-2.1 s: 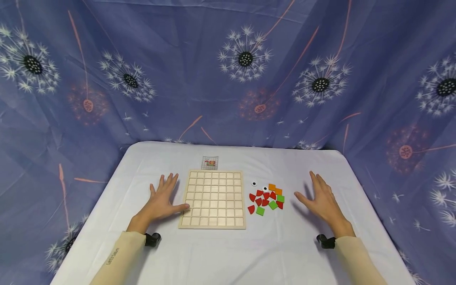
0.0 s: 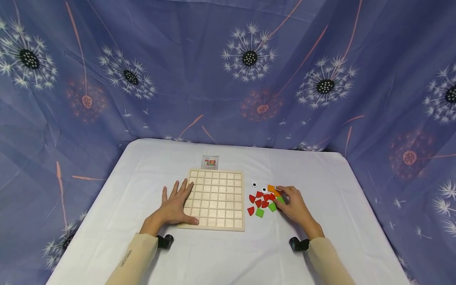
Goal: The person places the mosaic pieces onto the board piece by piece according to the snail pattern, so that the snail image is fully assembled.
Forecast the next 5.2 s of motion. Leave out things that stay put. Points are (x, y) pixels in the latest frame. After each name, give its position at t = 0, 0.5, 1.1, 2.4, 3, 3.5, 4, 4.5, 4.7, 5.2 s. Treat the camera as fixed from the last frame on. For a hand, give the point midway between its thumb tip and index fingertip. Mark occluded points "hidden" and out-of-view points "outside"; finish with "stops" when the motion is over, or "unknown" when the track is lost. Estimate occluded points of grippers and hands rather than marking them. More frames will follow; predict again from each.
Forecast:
red quarter-circle tile: (272, 197) (273, 196) (273, 200) (275, 204) (269, 195) (251, 188) (241, 185) (233, 184) (233, 184) (230, 189)
right hand: (277, 196) (273, 199) (274, 203) (276, 207) (269, 196) (250, 190) (239, 188) (232, 186) (231, 185) (229, 192)

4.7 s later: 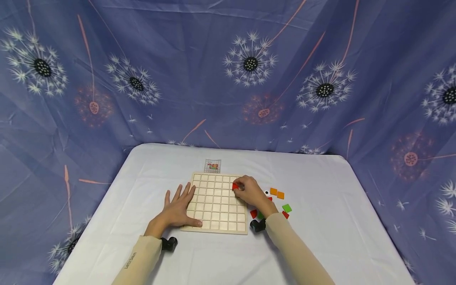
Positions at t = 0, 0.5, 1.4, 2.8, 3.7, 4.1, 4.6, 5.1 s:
red quarter-circle tile: (254, 213) (254, 213) (254, 213) (254, 213) (254, 213) (254, 214) (252, 207) (245, 203)
right hand: (233, 188) (231, 194) (232, 194) (239, 192) (254, 216) (255, 218) (252, 210) (245, 206)

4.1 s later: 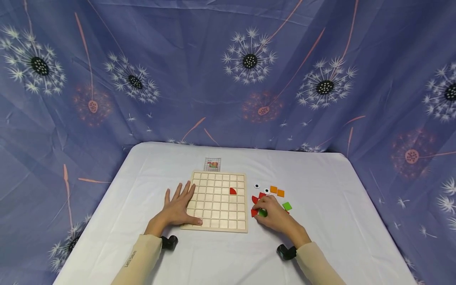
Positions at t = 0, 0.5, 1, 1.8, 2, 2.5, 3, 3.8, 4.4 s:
red quarter-circle tile: (254, 212) (252, 205) (245, 201) (233, 199) stops
right hand: (255, 216) (252, 209) (245, 204) (233, 201) (232, 201) (232, 201) (232, 201) (232, 200) (270, 189)

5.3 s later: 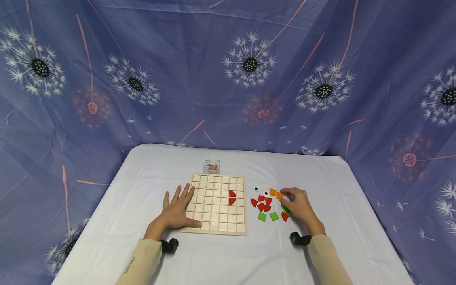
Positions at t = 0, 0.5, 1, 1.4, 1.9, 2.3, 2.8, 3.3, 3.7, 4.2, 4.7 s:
orange square tile: (280, 196) (281, 194) (280, 190) (267, 186) (256, 186) (245, 187) (236, 191) (229, 193) (225, 192) stops
right hand: (282, 197) (283, 197) (281, 191) (268, 189) (255, 188) (244, 189) (235, 194) (229, 195) (224, 194) stops

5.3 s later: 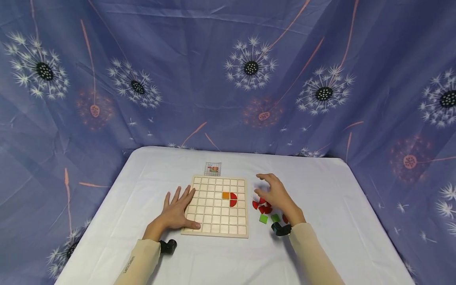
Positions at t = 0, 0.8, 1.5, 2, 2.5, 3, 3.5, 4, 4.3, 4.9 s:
orange square tile: (274, 194) (274, 194) (274, 195) (274, 191) (264, 187) (252, 187) (239, 192) (230, 198) (228, 200) (226, 203)
right hand: (256, 185) (277, 195) (274, 197) (274, 193) (264, 190) (252, 189) (237, 194) (228, 201) (227, 202) (224, 206)

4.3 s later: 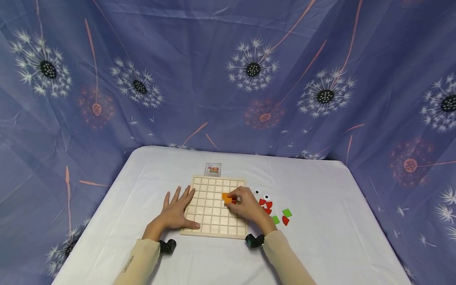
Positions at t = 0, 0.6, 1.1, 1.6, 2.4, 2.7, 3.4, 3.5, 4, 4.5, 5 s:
right hand: (227, 203) (224, 207) (224, 206) (224, 206) (236, 202) (247, 208) (276, 218) (276, 220) (275, 223) (275, 222) (279, 222)

